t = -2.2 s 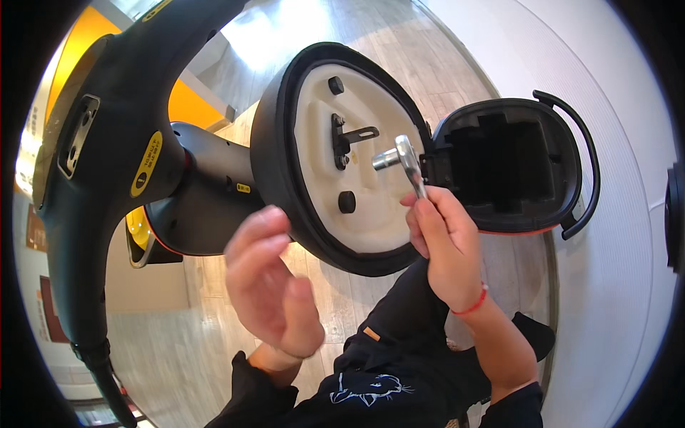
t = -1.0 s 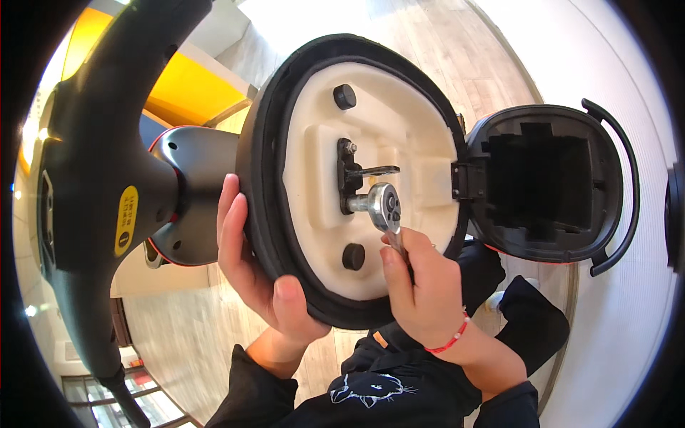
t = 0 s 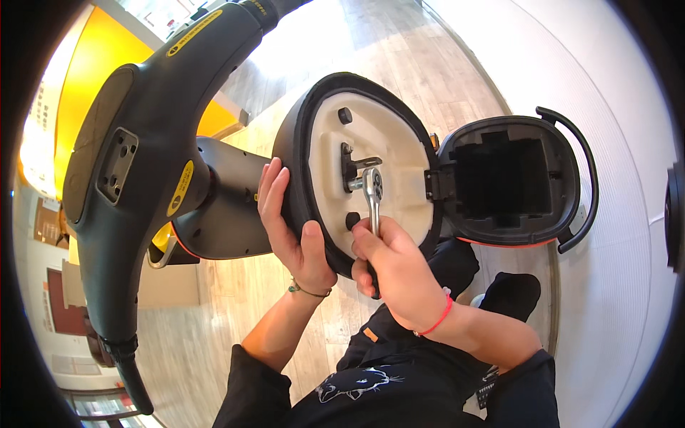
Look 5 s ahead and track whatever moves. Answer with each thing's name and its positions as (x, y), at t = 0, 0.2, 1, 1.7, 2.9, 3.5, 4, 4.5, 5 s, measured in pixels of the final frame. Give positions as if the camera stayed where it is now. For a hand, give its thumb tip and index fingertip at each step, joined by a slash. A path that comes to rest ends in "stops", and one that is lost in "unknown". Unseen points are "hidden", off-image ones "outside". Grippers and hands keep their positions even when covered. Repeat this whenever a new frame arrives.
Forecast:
ratchet wrench with socket: (375, 219) (375, 217) (369, 192) (382, 186) (376, 191) (372, 200) (372, 213) (371, 196) (407, 187)
left hand: (309, 221)/(280, 169) (303, 227)/(274, 173) (293, 243)/(254, 179) (292, 234)/(260, 176) (289, 233)/(258, 174) (292, 234)/(256, 175) (286, 238)/(256, 177) unknown
right hand: (355, 226)/(353, 239) (360, 237)/(364, 235) (363, 178)/(358, 171) (372, 206)/(376, 179) (372, 203)/(383, 184) (366, 210)/(366, 187) (359, 217)/(361, 215) (358, 204)/(365, 190) (364, 180)/(385, 171)

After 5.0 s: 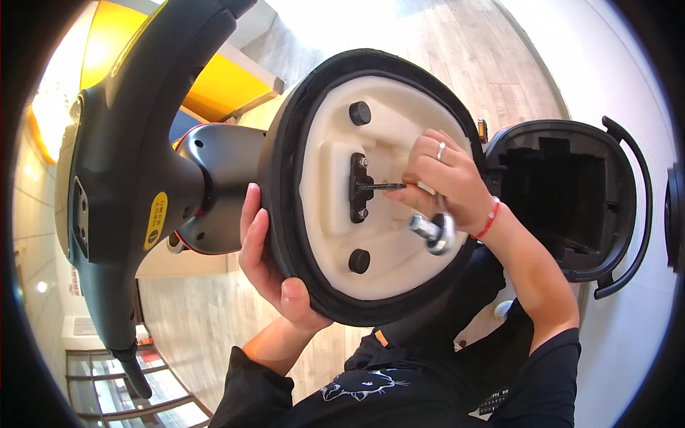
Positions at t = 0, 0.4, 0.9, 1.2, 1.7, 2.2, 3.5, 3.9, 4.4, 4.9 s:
ratchet wrench with socket: (440, 209) (442, 236) (409, 243) (407, 241) (403, 251) (424, 234) (441, 239) (409, 243) (415, 232) (431, 198)
left hand: (283, 288)/(252, 201) (288, 273)/(260, 194) (296, 272)/(270, 191) (316, 263)/(279, 191) (317, 257)/(280, 189) (318, 256)/(282, 188) (314, 255)/(279, 191) (323, 250)/(283, 188) (320, 249)/(281, 188) (315, 253)/(280, 188)
right hand: (387, 193)/(414, 184) (434, 260)/(439, 234) (402, 259)/(393, 226) (396, 255)/(391, 227) (380, 260)/(392, 245) (406, 253)/(413, 219) (422, 250)/(418, 249) (390, 243)/(395, 256) (396, 241)/(399, 238) (419, 209)/(414, 193)

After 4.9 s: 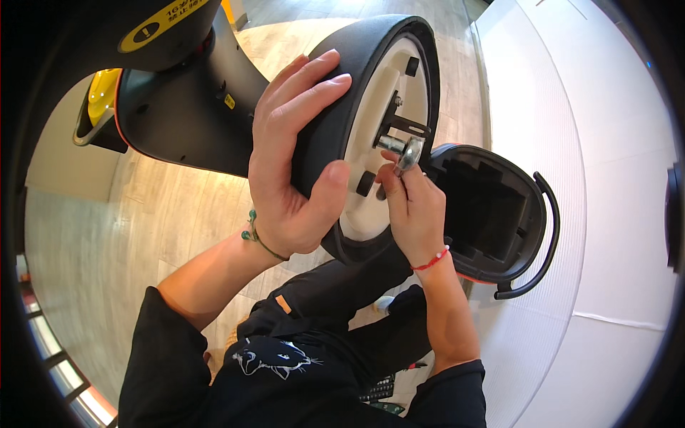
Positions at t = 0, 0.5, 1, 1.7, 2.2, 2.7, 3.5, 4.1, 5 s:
ratchet wrench with socket: (400, 167) (407, 151) (444, 180) (422, 202) (403, 198) (399, 171) (407, 169) (391, 190) (418, 147)
left hand: (344, 164)/(338, 79) (346, 168)/(336, 83) (330, 183)/(323, 86) (346, 190)/(329, 76) (356, 190)/(347, 85) (343, 177)/(327, 85) (317, 151)/(315, 66) (343, 151)/(338, 77) (351, 156)/(350, 81)
right hand: (387, 173)/(385, 157) (405, 134)/(398, 116) (420, 172)/(410, 172) (426, 204)/(396, 195) (406, 204)/(379, 196) (382, 182)/(386, 170) (397, 172)/(400, 168) (381, 182)/(366, 193) (403, 151)/(401, 143)

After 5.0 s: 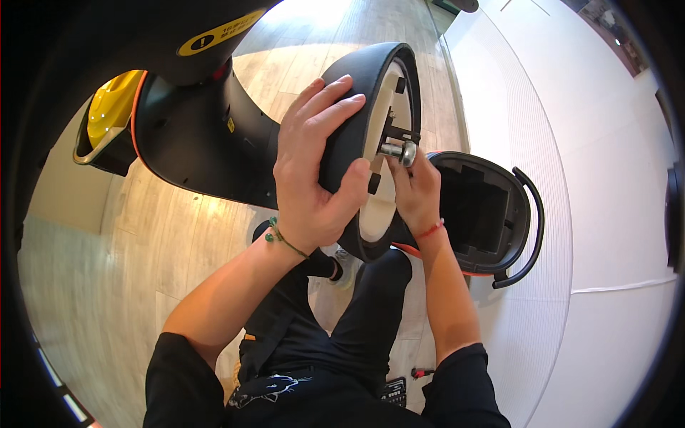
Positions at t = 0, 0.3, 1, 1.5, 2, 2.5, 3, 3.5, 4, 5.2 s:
ratchet wrench with socket: (406, 156) (402, 159) (425, 173) (406, 193) (398, 190) (392, 189) (406, 157) (411, 188) (391, 191) (406, 194)
right hand: (392, 161)/(390, 154) (403, 157)/(402, 142) (410, 171)/(408, 167) (398, 188)/(387, 199) (388, 185)/(376, 197) (383, 181)/(371, 206) (402, 149)/(402, 137) (404, 178)/(390, 195) (383, 179)/(369, 199) (397, 183)/(380, 200)

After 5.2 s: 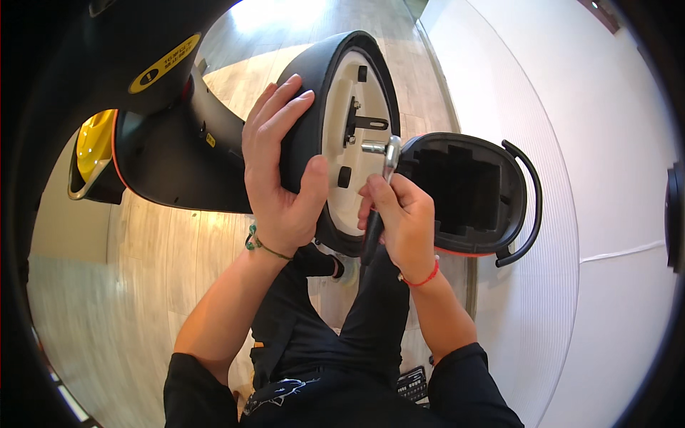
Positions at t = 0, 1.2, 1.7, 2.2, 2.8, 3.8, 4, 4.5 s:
ratchet wrench with socket: (385, 182) (381, 145) (398, 165) (392, 182) (376, 179) (397, 168) (393, 155) (402, 148)
right hand: (374, 173)/(361, 192) (361, 151)/(367, 143) (382, 158)/(371, 166) (384, 178)/(377, 160) (368, 166)/(359, 155) (377, 151)/(366, 148) (354, 140)/(356, 139) (363, 136)/(362, 145)

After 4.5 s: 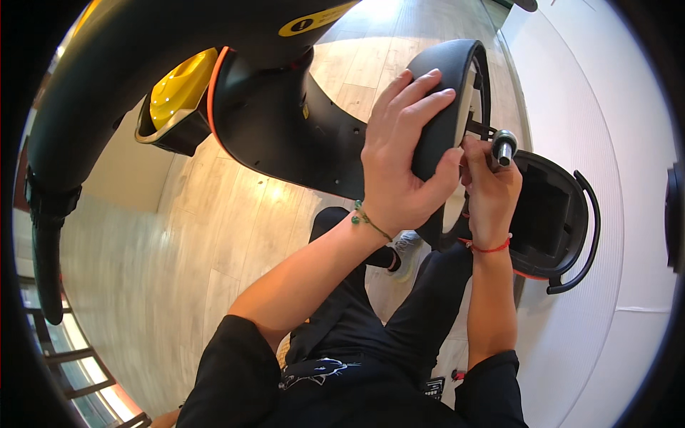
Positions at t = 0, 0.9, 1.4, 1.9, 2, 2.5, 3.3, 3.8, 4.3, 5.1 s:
ratchet wrench with socket: (498, 158) (476, 159) (475, 153) (457, 142) (456, 137) (451, 134) (426, 144) (446, 121) (499, 204) (518, 164)
right hand: (465, 139)/(461, 147) (449, 142)/(451, 137) (449, 133)/(448, 142) (441, 131)/(442, 136) (441, 129)/(445, 130) (438, 135)/(441, 132) (437, 144)/(440, 132) (437, 131)/(442, 125) (461, 202)/(467, 191) (516, 159)/(512, 128)

